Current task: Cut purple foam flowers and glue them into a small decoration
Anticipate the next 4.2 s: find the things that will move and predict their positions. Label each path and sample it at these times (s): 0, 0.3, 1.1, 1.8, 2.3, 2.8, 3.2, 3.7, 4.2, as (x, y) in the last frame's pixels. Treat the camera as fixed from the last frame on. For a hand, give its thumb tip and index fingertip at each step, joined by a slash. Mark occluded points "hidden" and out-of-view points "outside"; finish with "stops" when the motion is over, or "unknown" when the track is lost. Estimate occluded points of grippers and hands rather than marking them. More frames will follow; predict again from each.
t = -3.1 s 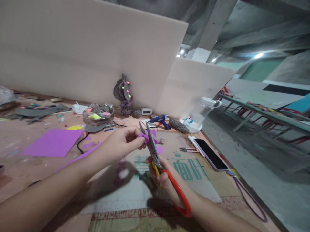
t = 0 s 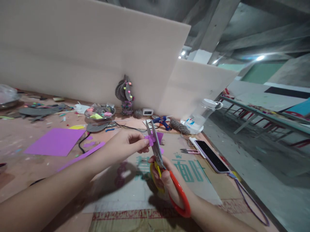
red and yellow handled scissors: (161, 165) (161, 166) (160, 163) (160, 162) (159, 161) (171, 144) (169, 146) stops
small purple foam flower: (150, 140) (151, 140) (148, 139) (144, 138) (141, 137) (122, 139) (123, 141) stops
curled purple foam trimming: (159, 137) (159, 137) (158, 136) (153, 136) (148, 130) (137, 151) (137, 151) (179, 205) hidden
left hand: (150, 141)/(146, 150) (151, 142)/(147, 152) (146, 139)/(144, 147) (142, 138)/(139, 146) (139, 136)/(137, 144) (122, 139)/(117, 143) (131, 146)/(135, 139) (168, 190)/(179, 182) (156, 155)/(158, 153)
right hand: (166, 173)/(150, 163) (166, 172)/(150, 164) (165, 171)/(150, 163) (162, 170)/(151, 165) (159, 171)/(150, 164) (166, 148)/(168, 140) (166, 148)/(171, 143) stops

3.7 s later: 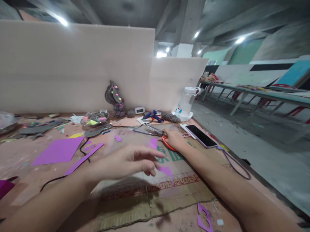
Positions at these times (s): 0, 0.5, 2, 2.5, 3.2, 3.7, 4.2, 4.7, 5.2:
red and yellow handled scissors: (163, 135) (163, 136) (160, 128) (149, 143) (149, 144) (150, 144) (150, 144) (154, 135) (160, 135)
purple foam square piece: (153, 143) (153, 143) (145, 133) (127, 117) (134, 124) (133, 125) (132, 126) (135, 129) (144, 141)
left hand: (153, 159)/(163, 154) (150, 144)/(152, 142) (138, 134)/(136, 142) (124, 120)/(122, 126) (129, 126)/(127, 132) (130, 126)/(126, 133) (130, 128)/(127, 133) (132, 130)/(132, 134) (142, 141)/(140, 147)
right hand: (159, 138)/(164, 132) (159, 138)/(164, 133) (152, 135)/(154, 128) (148, 146)/(144, 147) (147, 145)/(145, 148) (146, 144)/(145, 149) (145, 144)/(146, 148) (158, 136)/(149, 141) (149, 142)/(148, 132)

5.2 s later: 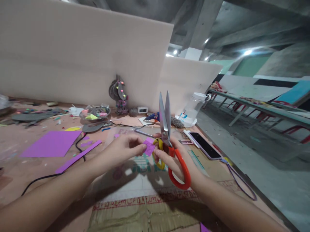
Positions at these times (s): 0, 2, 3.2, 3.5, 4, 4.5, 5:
red and yellow handled scissors: (168, 142) hidden (156, 153) (155, 153) (155, 153) (153, 155) (152, 155)
purple foam square piece: (149, 146) (138, 129) (140, 129) (138, 129) (137, 128) stops
left hand: (146, 147)/(143, 153) (138, 129)/(133, 135) (140, 129)/(134, 138) (138, 127)/(136, 134) (138, 126)/(133, 134) (135, 123)/(131, 133) (134, 124)/(131, 132)

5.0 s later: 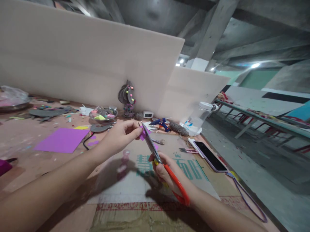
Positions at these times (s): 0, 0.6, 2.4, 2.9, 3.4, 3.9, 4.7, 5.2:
left hand: (144, 129)/(140, 136) (142, 130)/(138, 136) (145, 133)/(140, 143) (146, 132)/(142, 137) (147, 134)/(143, 139) (146, 136)/(142, 141) stops

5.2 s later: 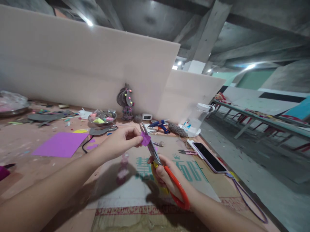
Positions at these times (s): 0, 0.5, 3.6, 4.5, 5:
right hand: (157, 167)/(150, 164) (157, 167)/(149, 164) (163, 166)/(148, 164) (160, 168)/(149, 165) (160, 169)/(149, 166)

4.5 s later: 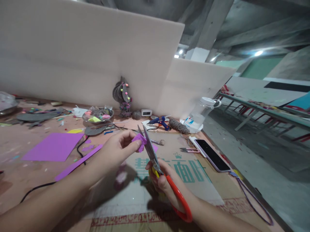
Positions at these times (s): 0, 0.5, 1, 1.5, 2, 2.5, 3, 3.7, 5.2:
left hand: (142, 139)/(140, 147) (140, 138)/(138, 145) (140, 139)/(138, 144) (140, 139)/(135, 143) (139, 140)/(135, 143) (138, 139)/(135, 143) (138, 138)/(133, 143) (138, 136)/(134, 142) (143, 141)/(141, 151)

